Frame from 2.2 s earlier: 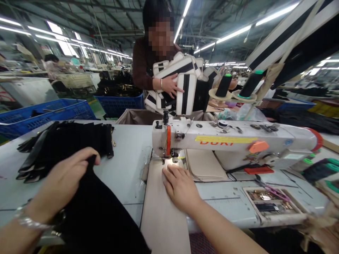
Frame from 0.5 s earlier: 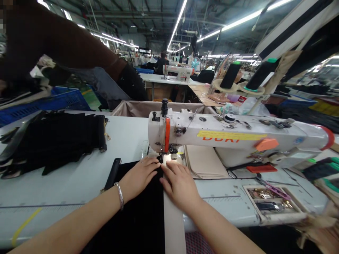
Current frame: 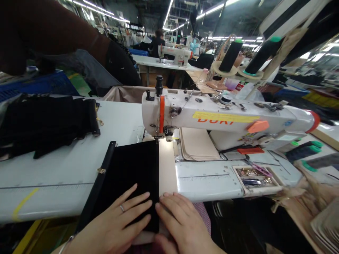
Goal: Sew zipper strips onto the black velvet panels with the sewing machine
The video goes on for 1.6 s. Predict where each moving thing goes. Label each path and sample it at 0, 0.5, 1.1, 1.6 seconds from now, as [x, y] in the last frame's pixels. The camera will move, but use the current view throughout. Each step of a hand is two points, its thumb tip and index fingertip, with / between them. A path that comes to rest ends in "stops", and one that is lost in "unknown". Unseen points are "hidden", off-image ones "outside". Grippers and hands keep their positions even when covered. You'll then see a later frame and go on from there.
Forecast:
black velvet panel with zipper: [130, 182] [127, 173] [129, 155] [131, 145]
beige rounded panel: [167, 183] [167, 178] [165, 163] [165, 152]
left hand: [134, 225]/[151, 221] [145, 194]/[160, 181] [148, 180]/[159, 173] [143, 178]/[157, 176]
right hand: [157, 237]/[157, 208] [162, 210]/[155, 206] [160, 196]/[154, 183] [159, 184]/[154, 173]

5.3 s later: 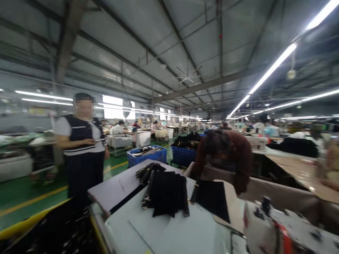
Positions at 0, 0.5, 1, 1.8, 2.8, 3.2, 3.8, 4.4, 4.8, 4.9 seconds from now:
black velvet panel with zipper: [167, 190] [167, 190] [167, 190] [167, 190] [167, 185] [174, 184] outside outside outside outside

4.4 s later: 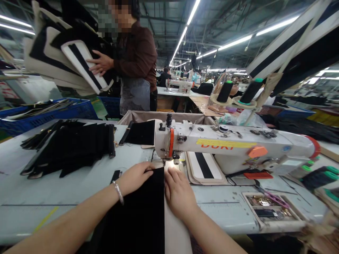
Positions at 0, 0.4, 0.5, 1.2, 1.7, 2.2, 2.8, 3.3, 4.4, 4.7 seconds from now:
black velvet panel with zipper: [135, 215] [140, 209] [141, 206] [145, 208] [142, 213] [139, 203] [139, 191] [140, 183] [144, 156] [145, 149]
beige rounded panel: [175, 222] [176, 215] [176, 215] [177, 216] [177, 223] [175, 199] [174, 192] [174, 189] [172, 168] [171, 164]
left hand: [151, 170]/[154, 170] [159, 167]/[156, 167] [159, 166]/[156, 167] [158, 178]/[165, 172] [158, 177]/[164, 172] outside/[161, 250] [155, 210]/[167, 196] [147, 230]/[162, 231] [155, 184]/[164, 182] [156, 174]/[163, 174]
right hand: [168, 183]/[164, 171] [167, 183]/[164, 170] [165, 184]/[164, 170] [165, 184]/[165, 170] [166, 185]/[165, 172] [173, 235]/[163, 216] [172, 223]/[163, 206] [171, 229]/[163, 215] [169, 190]/[165, 179] [168, 182]/[165, 171]

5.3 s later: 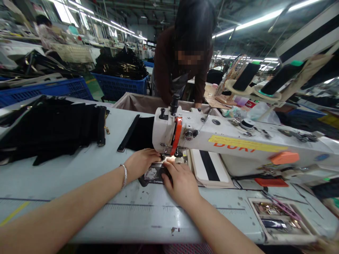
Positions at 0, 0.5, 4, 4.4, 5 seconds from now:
black velvet panel with zipper: [139, 135] [139, 134] [129, 112] stops
beige rounded panel: [169, 159] [169, 158] [149, 115] stops
beige panel with black-striped face: [210, 166] [210, 166] [158, 209] stops
left hand: [154, 161]/[162, 163] [155, 161]/[161, 163] [157, 179]/[165, 171] [157, 177]/[165, 169] [158, 176]/[165, 169]

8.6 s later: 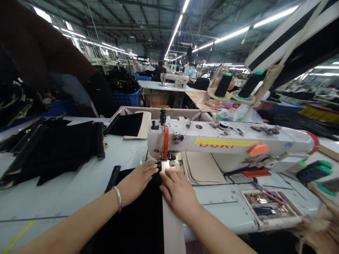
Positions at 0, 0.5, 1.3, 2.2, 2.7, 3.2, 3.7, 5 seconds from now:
black velvet panel with zipper: [135, 217] [130, 215] [129, 196] [135, 169] [137, 157] [136, 149] [135, 147] hidden
beige panel with black-striped face: [173, 222] [171, 209] [170, 202] [169, 180] [168, 170] [167, 165] [167, 164] hidden
left hand: [150, 178]/[158, 172] outside [148, 212]/[165, 198] [146, 207]/[160, 205] [150, 184]/[159, 183] [153, 171]/[159, 171] [153, 168]/[160, 167] [144, 162]/[150, 154]
right hand: [163, 189]/[161, 175] outside/[159, 250] outside/[158, 239] [164, 213]/[158, 203] [164, 196]/[160, 185] [163, 183]/[160, 171] [163, 179]/[161, 168] [171, 179]/[162, 176]

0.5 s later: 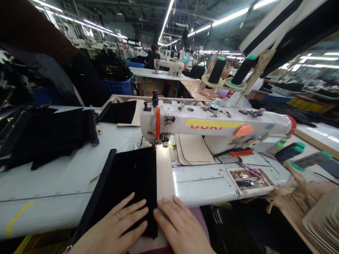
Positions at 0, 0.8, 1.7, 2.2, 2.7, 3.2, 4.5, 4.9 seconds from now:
black velvet panel with zipper: [127, 187] [126, 172] [130, 152] [131, 142] [131, 134] [130, 133] hidden hidden
beige panel with black-striped face: [165, 183] [164, 177] [163, 160] [163, 152] [161, 148] [161, 148] hidden hidden
left hand: [128, 230]/[149, 227] [145, 186]/[159, 175] [143, 183]/[155, 181] [146, 165]/[154, 164] [148, 155]/[154, 154] [148, 151]/[155, 151] [139, 145]/[145, 138] [129, 170]/[135, 161]
right hand: [160, 231]/[155, 213] [158, 218]/[153, 205] [159, 186]/[153, 178] [158, 174]/[155, 165] [158, 163]/[155, 153] [157, 160]/[156, 151] [165, 160]/[157, 157] [188, 166]/[193, 148]

